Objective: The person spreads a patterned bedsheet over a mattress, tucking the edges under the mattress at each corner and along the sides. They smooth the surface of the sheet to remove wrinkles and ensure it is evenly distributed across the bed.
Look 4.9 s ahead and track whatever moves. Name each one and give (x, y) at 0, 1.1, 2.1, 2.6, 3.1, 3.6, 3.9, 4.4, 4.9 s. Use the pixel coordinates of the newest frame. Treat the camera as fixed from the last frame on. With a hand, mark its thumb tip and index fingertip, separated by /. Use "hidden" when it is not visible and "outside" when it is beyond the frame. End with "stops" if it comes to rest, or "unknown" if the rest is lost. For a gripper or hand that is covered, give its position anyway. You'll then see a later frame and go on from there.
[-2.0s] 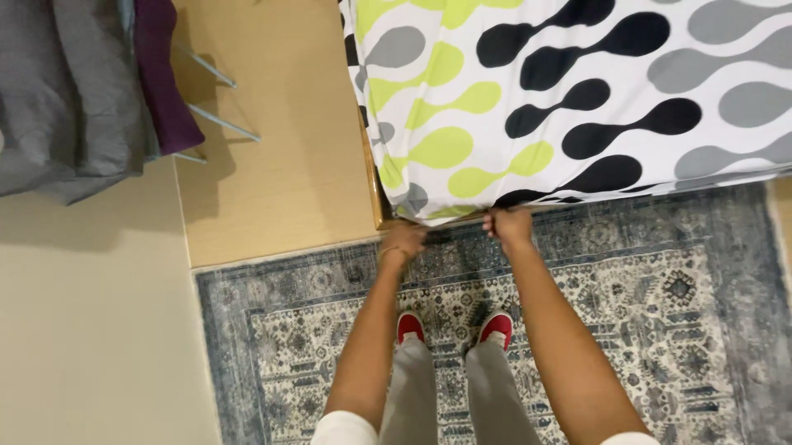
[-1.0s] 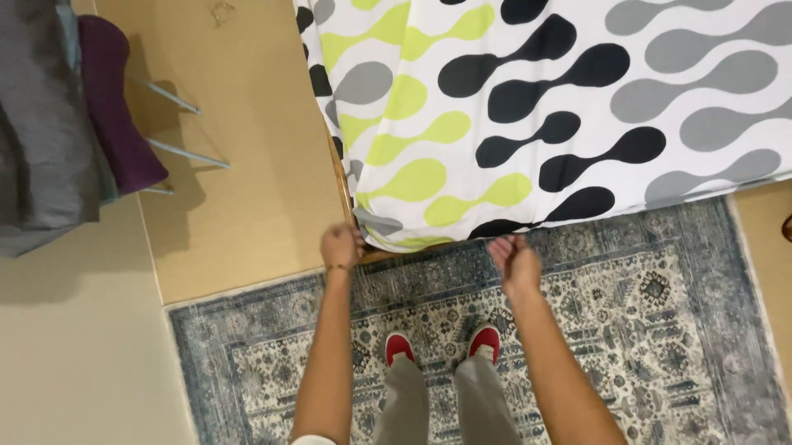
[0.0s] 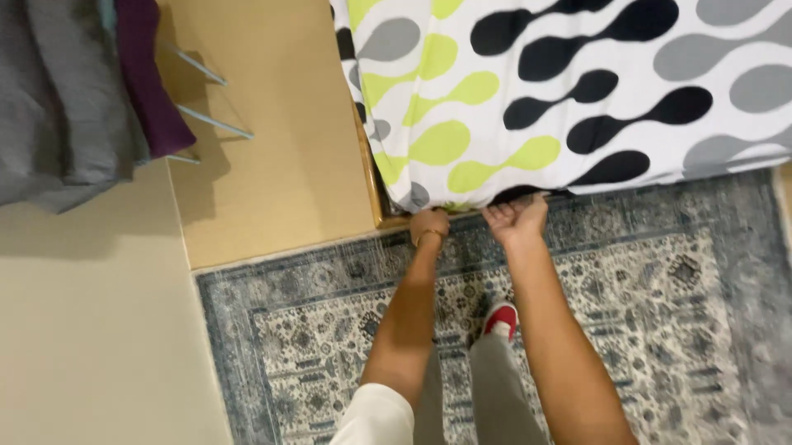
white bedsheet with black, grey and lime pattern: (563, 93) (579, 80) (568, 75) (567, 74) outside outside outside outside outside
left hand: (440, 210)/(439, 220) (412, 192)/(410, 211) (375, 157)/(413, 164) (401, 171)/(397, 181) (402, 148)/(403, 156) (386, 80)/(388, 82) (365, 25)/(382, 33) (370, 8)/(385, 37) outside
right hand: (545, 182)/(512, 192) (448, 218)/(453, 216) (527, 198)/(480, 184) (519, 197)/(488, 198) (488, 165)/(512, 174) (399, 126)/(392, 98) (388, 80)/(383, 50) (350, 8)/outside outside

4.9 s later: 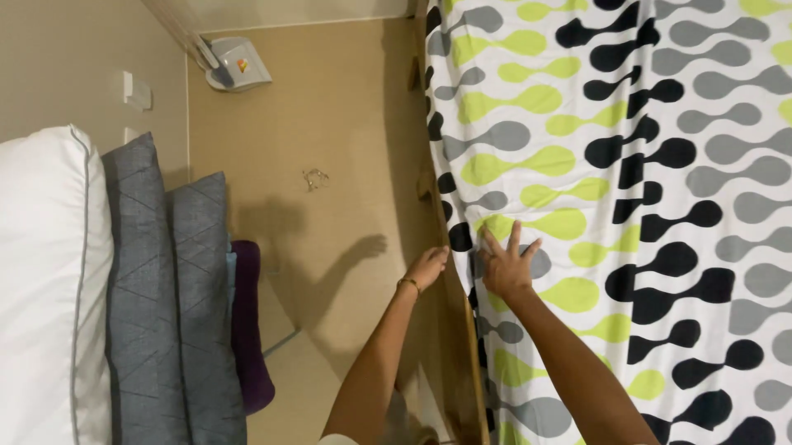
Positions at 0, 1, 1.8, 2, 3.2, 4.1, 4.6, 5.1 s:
white bedsheet with black, grey and lime pattern: (631, 210) (589, 73) (571, 6) outside outside (585, 38) (581, 18) (592, 5)
left hand: (448, 251)/(448, 256) (461, 59)/(440, 75) (434, 6)/(422, 16) (436, 22)/(439, 23) outside/(432, 2) (438, 47)/(435, 55) outside/(452, 7) outside
right hand: (489, 276)/(481, 252) (458, 121)/(475, 84) (445, 21)/outside outside outside (443, 60)/(446, 63) (445, 66)/(442, 75) (432, 74)/(437, 80)

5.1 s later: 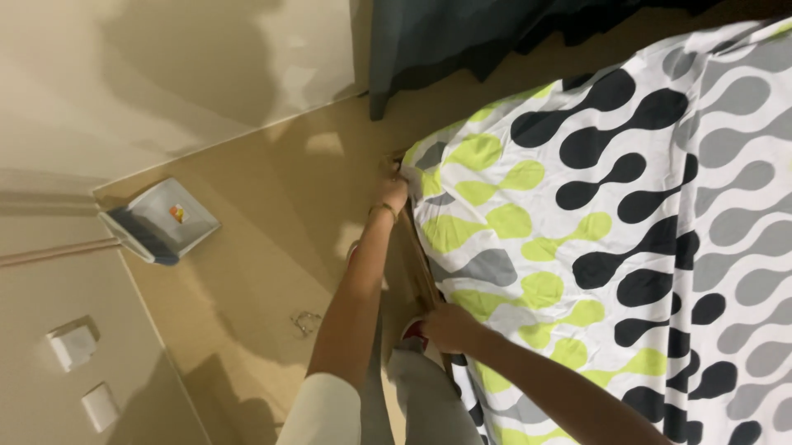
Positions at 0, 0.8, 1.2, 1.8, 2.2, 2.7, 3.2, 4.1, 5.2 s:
white bedsheet with black, grey and lime pattern: (625, 247) (609, 216) (601, 214) (586, 221) (598, 224) (616, 250) (599, 255) (607, 234) (606, 230)
left hand: (402, 170)/(401, 165) (418, 167)/(413, 172) (419, 164)/(419, 178) (416, 145)/(411, 157) (425, 164)/(416, 174) (467, 146)/(454, 159) (424, 161)/(406, 168) (424, 176)/(423, 172) (426, 170)/(412, 185)
right hand: (435, 324)/(442, 333) (458, 147)/(463, 145) (442, 148)/(454, 153) (467, 144)/(469, 141) (457, 154)/(458, 157) (454, 164)/(465, 169) (439, 159)/(448, 167) (425, 167)/(438, 174) (459, 156)/(464, 168)

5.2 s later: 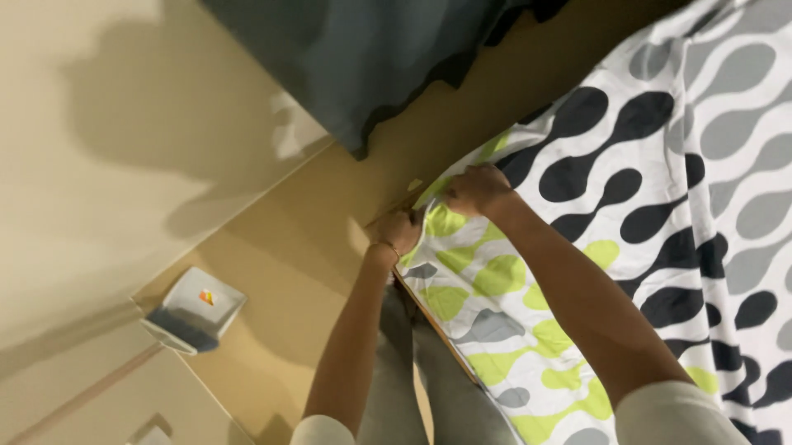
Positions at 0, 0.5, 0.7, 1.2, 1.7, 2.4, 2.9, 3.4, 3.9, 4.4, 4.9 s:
white bedsheet with black, grey and lime pattern: (637, 241) (639, 249) (657, 251) (682, 253) (658, 301) (669, 367) (686, 392) (679, 374) (700, 340) (729, 373) (716, 341)
left hand: (421, 212)/(412, 227) (430, 187)/(418, 199) (479, 172)/(465, 187) (480, 163)/(445, 174) (465, 207)/(454, 185) (418, 287)/(412, 280) (419, 216)/(404, 203) (483, 282)/(487, 266) (499, 403)/(503, 402) (500, 425)/(507, 422) (506, 407)/(507, 407)
right hand: (449, 196)/(461, 202) (447, 188)/(454, 187) (487, 160)/(496, 158) (548, 150)/(569, 140) (518, 214)/(518, 211) (431, 317)/(433, 323) (524, 408)/(510, 408) (518, 410)/(495, 409) (480, 431)/(457, 430) outside (529, 432)/(513, 423)

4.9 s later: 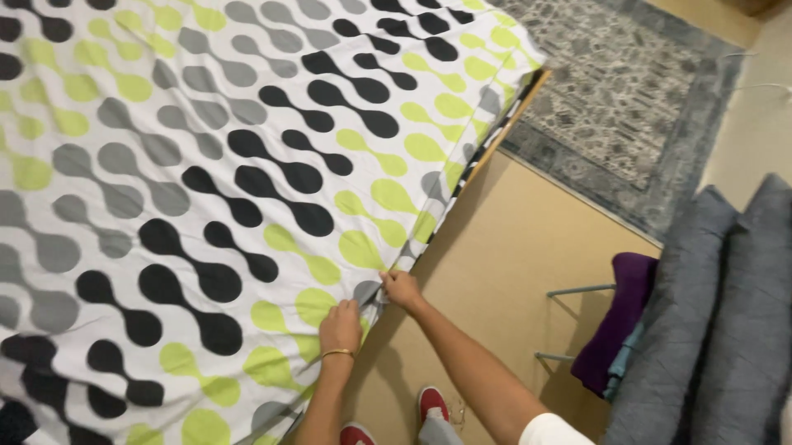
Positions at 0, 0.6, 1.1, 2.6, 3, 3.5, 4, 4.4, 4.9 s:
white bedsheet with black, grey and lime pattern: (217, 192) (224, 187) (239, 121) outside (320, 10) (328, 14) (333, 10) (323, 41) (321, 44)
left hand: (351, 314)/(352, 311) (349, 309)/(350, 316) (405, 255)/(391, 256) (508, 103)/(498, 102) (519, 93)/(512, 101) (540, 54)/(534, 53) (545, 45)/(542, 48) (543, 40)/(537, 47) (547, 26)/(543, 21)
right hand: (380, 275)/(381, 287) (418, 232)/(418, 239) (437, 279)/(443, 282) (531, 71)/(533, 85) (540, 77)/(536, 92) (553, 47)/(554, 55) (545, 65)/(542, 72) (541, 69)/(535, 72) (540, 47)/(536, 53)

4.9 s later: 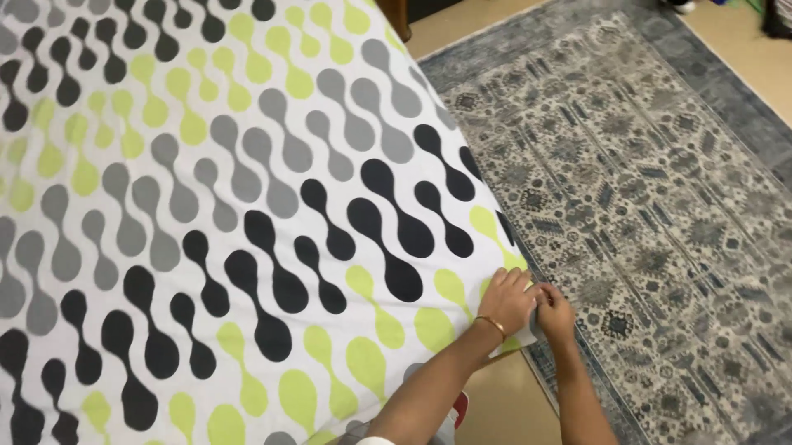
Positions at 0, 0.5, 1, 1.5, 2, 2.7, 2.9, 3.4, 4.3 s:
white bedsheet with black, grey and lime pattern: (229, 216) (190, 273) (178, 307) (148, 327) (80, 347) outside outside outside outside
left hand: (535, 299)/(534, 289) (431, 289)/(419, 266) (244, 380)/(217, 361) (155, 442)/(136, 417) outside outside outside outside outside
right hand: (542, 294)/(541, 290) (505, 272)/(511, 265) (315, 340)/(325, 304) (171, 443)/(180, 395) outside outside outside outside outside

